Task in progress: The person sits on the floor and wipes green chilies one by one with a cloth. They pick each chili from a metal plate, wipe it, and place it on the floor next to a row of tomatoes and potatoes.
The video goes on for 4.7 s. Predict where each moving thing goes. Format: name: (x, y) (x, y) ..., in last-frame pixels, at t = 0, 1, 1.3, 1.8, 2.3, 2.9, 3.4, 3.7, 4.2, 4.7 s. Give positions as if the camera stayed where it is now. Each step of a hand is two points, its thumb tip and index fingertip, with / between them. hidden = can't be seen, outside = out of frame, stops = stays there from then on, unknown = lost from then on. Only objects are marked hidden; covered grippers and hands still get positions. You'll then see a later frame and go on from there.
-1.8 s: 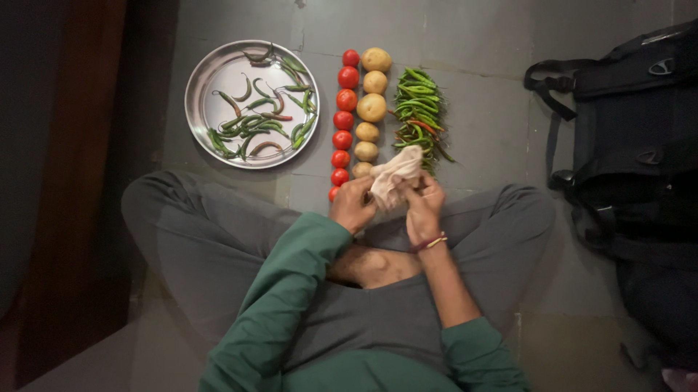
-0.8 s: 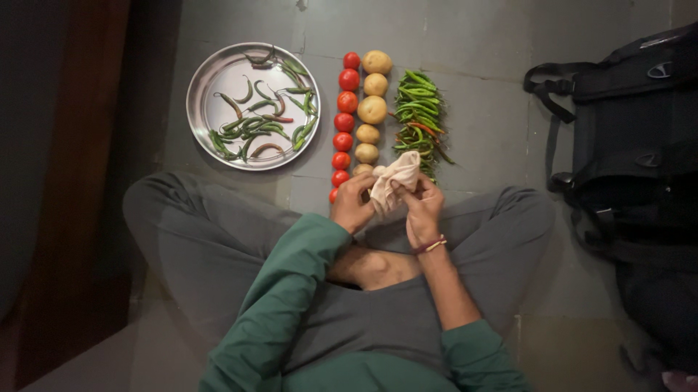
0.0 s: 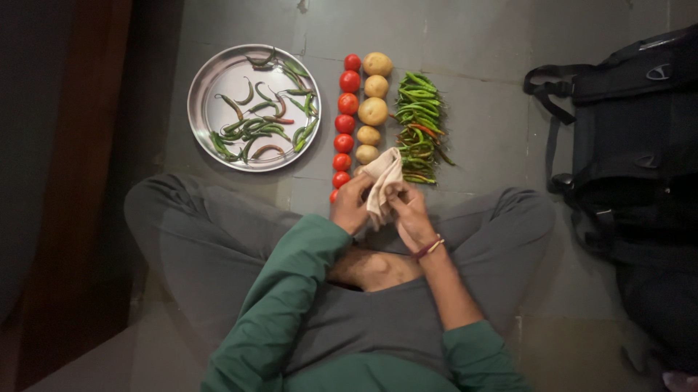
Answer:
beige cloth: (383, 179) (385, 181) (388, 186) (400, 186) (392, 183) (398, 185) (420, 179) (396, 183) (395, 186) (425, 179)
small green chili: hidden hidden hidden hidden (387, 171) (390, 179) (393, 186) (396, 174) (399, 182) (402, 189)
left hand: (383, 194)/(380, 184) (384, 194)/(382, 185) (386, 200)/(384, 185) (376, 198)/(377, 191) (379, 185)/(377, 185) (383, 197)/(382, 190) (385, 195)/(381, 192) (384, 188)/(382, 185) (390, 202)/(390, 192) (392, 198)/(391, 198)
right hand: (388, 190)/(385, 190) (393, 188)/(388, 181) (387, 191)/(388, 181) (405, 183)/(411, 178) (399, 187)/(393, 181) (398, 183)/(399, 177) (433, 167)/(431, 166) (412, 185)/(400, 173) (399, 183)/(396, 181) (438, 174)/(432, 167)

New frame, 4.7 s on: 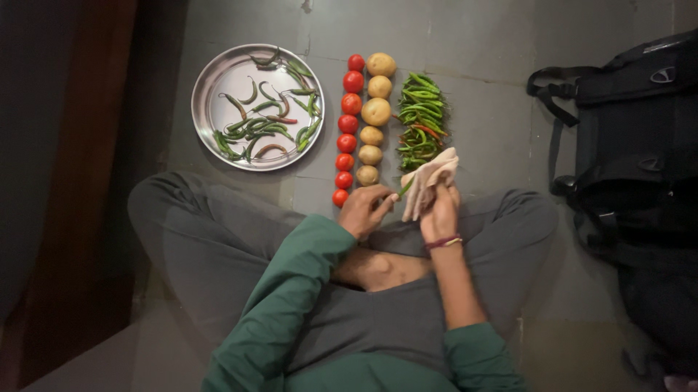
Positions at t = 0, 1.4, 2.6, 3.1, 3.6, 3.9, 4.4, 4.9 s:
beige cloth: (428, 180) (414, 207) (446, 187) (463, 193) (409, 218) (414, 211) (403, 208) (404, 206)
small green chili: (405, 189) (366, 163) (419, 164) hidden hidden hidden hidden hidden
left hand: (395, 198)/(393, 198) (368, 177)/(376, 173) (362, 170)/(367, 169) (358, 169)/(361, 166) (345, 163)/(346, 161) (316, 149)/(310, 145) (246, 138)/(247, 134) (265, 142)/(251, 141)
right hand: (440, 174)/(434, 167) (434, 173)/(398, 185) (436, 159)/(441, 155) (495, 160)/(455, 160) (441, 207)/(412, 199) (465, 202)/(415, 192) (415, 207)/(399, 197) (417, 202)/(399, 193)

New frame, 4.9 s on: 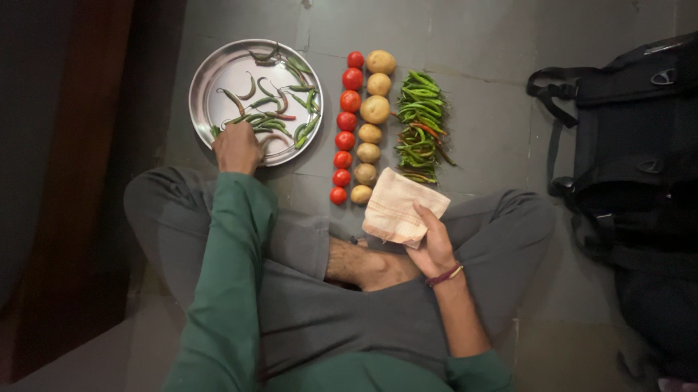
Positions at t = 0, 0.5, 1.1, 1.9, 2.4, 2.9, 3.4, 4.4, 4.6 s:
beige cloth: (404, 208) (407, 188) (377, 182) (400, 176) (415, 175) (384, 183) (404, 174) (388, 182) (396, 179)
curved reddish-brown chili: (274, 136) (350, 145) hidden hidden (392, 166) hidden hidden hidden hidden
left hand: (266, 140)/(251, 140) (341, 167)/(345, 164) (376, 189)/(378, 187) (386, 201)/(386, 199) (381, 185)/(383, 184) (383, 197)/(387, 201) (392, 200)/(389, 199) (379, 197)/(384, 198) (388, 201)/(391, 201)
right hand: (417, 204)/(399, 195) (422, 188)/(402, 177) (380, 195)/(379, 172) (410, 182)/(416, 170) (430, 179)/(416, 168) (386, 188)/(388, 176) (413, 178)/(422, 167) (390, 187)/(392, 174) (400, 183)/(406, 168)

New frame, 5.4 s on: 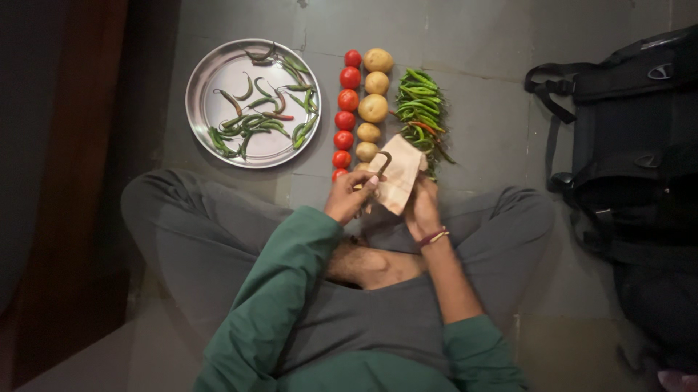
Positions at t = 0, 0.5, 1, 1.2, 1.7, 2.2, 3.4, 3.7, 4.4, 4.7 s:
beige cloth: (398, 172) (389, 178) (408, 170) (427, 163) (381, 172) (384, 179) (398, 177) (404, 173) (406, 172) (424, 168)
curved reddish-brown chili: (386, 161) (389, 166) (392, 172) (393, 174) hidden hidden hidden hidden hidden (387, 169)
left hand: (375, 181)/(381, 182) (383, 192)/(386, 188) (392, 203)/(387, 200) (387, 196)/(382, 194) (375, 179)/(380, 184) (378, 190)/(382, 186) (380, 184)/(380, 188) (380, 187)/(380, 187) (381, 185)/(377, 187) (377, 179)/(368, 182)
right hand: (413, 176)/(403, 168) (389, 182)/(393, 170) (413, 172)/(418, 165) (429, 170)/(430, 166) (388, 181)/(383, 171) (383, 186)/(388, 173) (399, 177)/(405, 167) (404, 173)/(408, 166) (411, 172)/(418, 164) (428, 168)/(436, 160)

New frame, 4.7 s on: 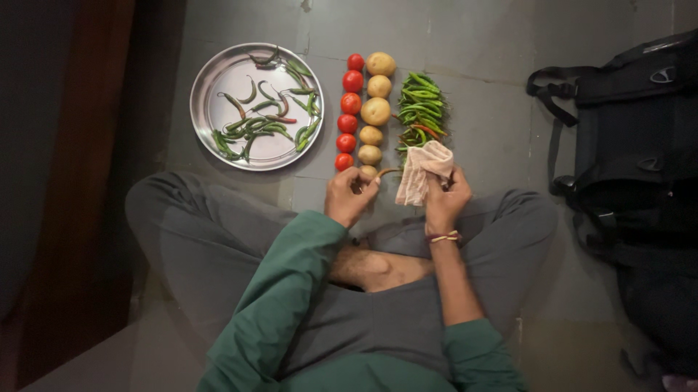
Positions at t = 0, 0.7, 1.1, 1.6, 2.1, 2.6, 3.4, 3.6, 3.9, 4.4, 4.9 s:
beige cloth: (424, 170) (383, 175) (399, 174) (409, 172) (414, 171) (394, 174) (387, 183) (399, 176) (402, 174) (407, 172) (413, 170)
left hand: (378, 181)/(369, 185) (377, 185)/(379, 182) (384, 194)/(381, 193) (388, 194)/(385, 193) (386, 195)/(384, 191) (377, 181)/(381, 181) (382, 201)/(383, 196) (383, 201)/(383, 198) (380, 196)/(380, 189) (379, 193)/(381, 186) (380, 187)/(379, 186)
right hand: (428, 170)/(436, 162) (385, 186)/(385, 173) (401, 177)/(409, 167) (412, 173)/(416, 167) (428, 168)/(422, 173) (411, 176)/(397, 167) (392, 186)/(402, 168) (404, 179)/(411, 169) (408, 176)/(412, 168) (414, 173)/(415, 171) (429, 170)/(424, 166)

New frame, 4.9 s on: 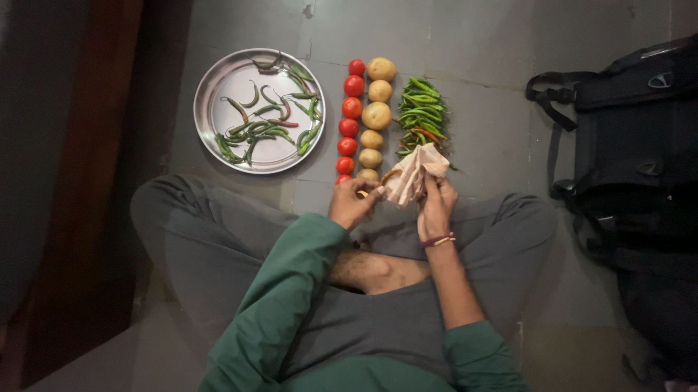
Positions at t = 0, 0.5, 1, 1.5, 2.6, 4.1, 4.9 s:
beige cloth: (414, 173) (389, 176) (390, 181) (405, 178) (395, 187) (400, 218) (444, 196)
curved reddish-brown chili: (389, 175) hidden hidden hidden hidden (383, 173) (421, 171)
left hand: (382, 190)/(381, 189) (375, 182)/(375, 176) (382, 196)/(382, 184) (386, 200)/(384, 192) (386, 199)/(383, 189) (379, 185)/(378, 179) (375, 183)/(377, 181)
right hand: (430, 173)/(425, 170) (396, 185)/(391, 173) (390, 188)/(394, 176) (407, 177)/(411, 165) (396, 185)/(401, 171) (398, 186)/(393, 183) (438, 167)/(444, 164)

